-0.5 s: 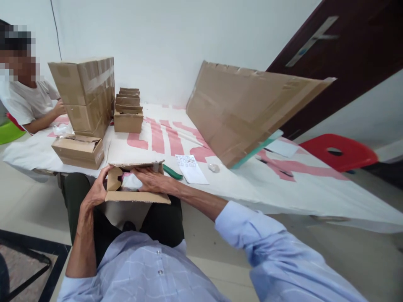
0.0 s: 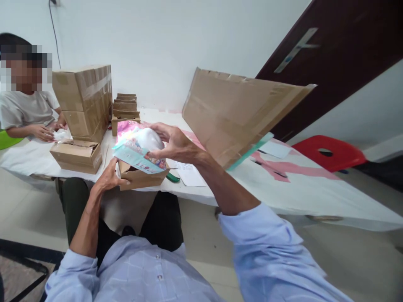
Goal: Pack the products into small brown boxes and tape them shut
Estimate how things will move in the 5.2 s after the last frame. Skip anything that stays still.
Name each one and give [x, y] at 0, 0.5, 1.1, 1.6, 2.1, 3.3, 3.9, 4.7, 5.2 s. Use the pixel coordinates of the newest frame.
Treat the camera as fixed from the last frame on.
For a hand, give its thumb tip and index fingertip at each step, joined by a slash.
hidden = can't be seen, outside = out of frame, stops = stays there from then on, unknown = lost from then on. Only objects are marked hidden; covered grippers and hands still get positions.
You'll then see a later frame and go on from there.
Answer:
small brown cardboard box: [142, 174] [144, 169] [144, 169] [144, 169] [144, 169] [144, 169] [144, 169] [138, 168] [150, 142]
light blue and pink product packet: [139, 148] [140, 154] [132, 131] [134, 138] [133, 139] [139, 134] [137, 138] [127, 131] hidden
left hand: [126, 181]/[121, 157] [132, 154]/[126, 132] [126, 126]/[119, 123] unknown
right hand: [147, 157]/[142, 137] [144, 148]/[139, 132] [143, 132]/[140, 126] [148, 140]/[143, 137] unknown

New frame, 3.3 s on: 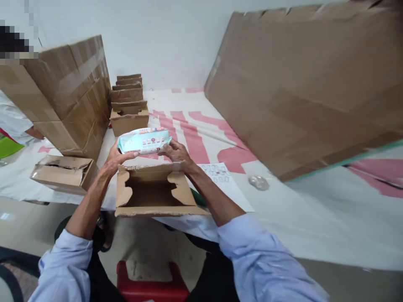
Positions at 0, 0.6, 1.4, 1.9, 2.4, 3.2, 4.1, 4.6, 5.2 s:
small brown cardboard box: [154, 190] [154, 190] [146, 194] [162, 152] [171, 150] [132, 137] [128, 122] stops
small brown box with torn seam: [64, 174] [64, 174] [64, 174] [64, 174] [64, 174] [64, 174] [64, 174] [64, 174] [73, 169]
light blue and pink product packet: [144, 141] [143, 145] [128, 132] hidden hidden hidden hidden hidden hidden
left hand: [138, 153]/[131, 132] [137, 144]/[134, 149] [128, 139]/[118, 126] [131, 147]/[123, 123] [158, 170]/[167, 148] [120, 159]/[108, 148] [135, 132]/[132, 135] [147, 150]/[141, 136] [78, 179]/[93, 150]
right hand: [163, 143]/[157, 140] [158, 141]/[154, 147] [169, 174]/[178, 177] [198, 138]/[205, 149] [229, 121]/[229, 133] [198, 140]/[193, 134] [206, 136]/[199, 131] [205, 137]/[199, 131] [185, 147]/[179, 143]

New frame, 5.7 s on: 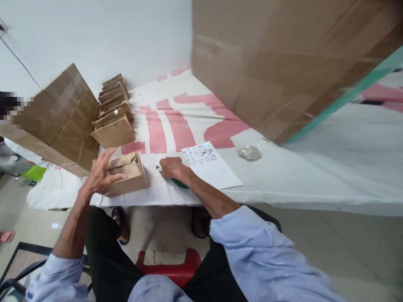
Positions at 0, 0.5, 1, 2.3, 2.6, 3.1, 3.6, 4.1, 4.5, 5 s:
small brown box with torn seam: [125, 174] [119, 177] [126, 176] [112, 180] stops
left hand: [125, 175]/[117, 149] [99, 196]/[94, 166] [119, 200]/[94, 164] [137, 184]/[121, 161] stops
right hand: [165, 173]/[161, 168] [148, 164]/[150, 165] [148, 158]/[145, 158] [125, 172]/[121, 173] [126, 173]/[123, 172] stops

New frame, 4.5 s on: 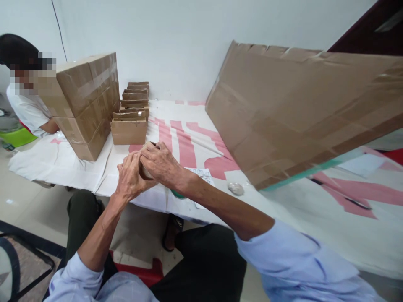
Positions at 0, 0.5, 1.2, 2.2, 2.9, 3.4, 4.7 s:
small brown box with torn seam: [146, 165] [145, 166] [146, 166] [147, 166] [141, 164] [132, 168] [136, 173]
left hand: [157, 178]/[147, 154] [155, 178]/[146, 153] [157, 179]/[146, 154] [156, 180]/[146, 155] [132, 184]/[119, 155] [126, 188]/[111, 162] [121, 190]/[110, 169]
right hand: [143, 163]/[142, 164] [144, 164]/[142, 163] [145, 163]/[143, 162] [144, 165]/[143, 168] [220, 176]/[222, 179] [202, 179]/[198, 180] [195, 189]/[193, 190]

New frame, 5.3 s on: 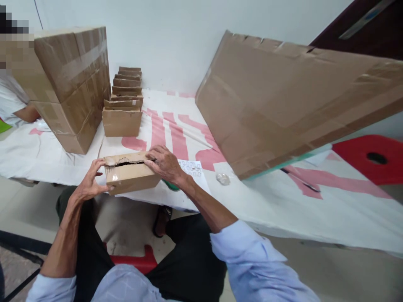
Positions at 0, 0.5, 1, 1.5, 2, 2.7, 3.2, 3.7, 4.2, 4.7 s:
green utility knife: [171, 185] [167, 178] [148, 159] [174, 152] [174, 158] [174, 167] stops
crumpled wad of clear tape: [222, 179] [222, 179] [222, 179] [222, 179] [222, 179] [222, 179] [222, 179] [225, 170] [222, 181] [228, 183]
left hand: [113, 187]/[110, 165] [116, 189]/[110, 166] [115, 187]/[109, 161] [116, 189]/[110, 162] [117, 189]/[112, 162] [116, 180]/[115, 157] [118, 177]/[121, 155] unknown
right hand: [145, 161]/[144, 161] [163, 178]/[161, 176] [145, 161]/[140, 160] [168, 155]/[167, 155] [125, 161]/[118, 153] [105, 156]/[112, 157] [187, 127]/[183, 131] [229, 167]/[223, 170] [225, 177]/[222, 181] [221, 183]/[216, 181]

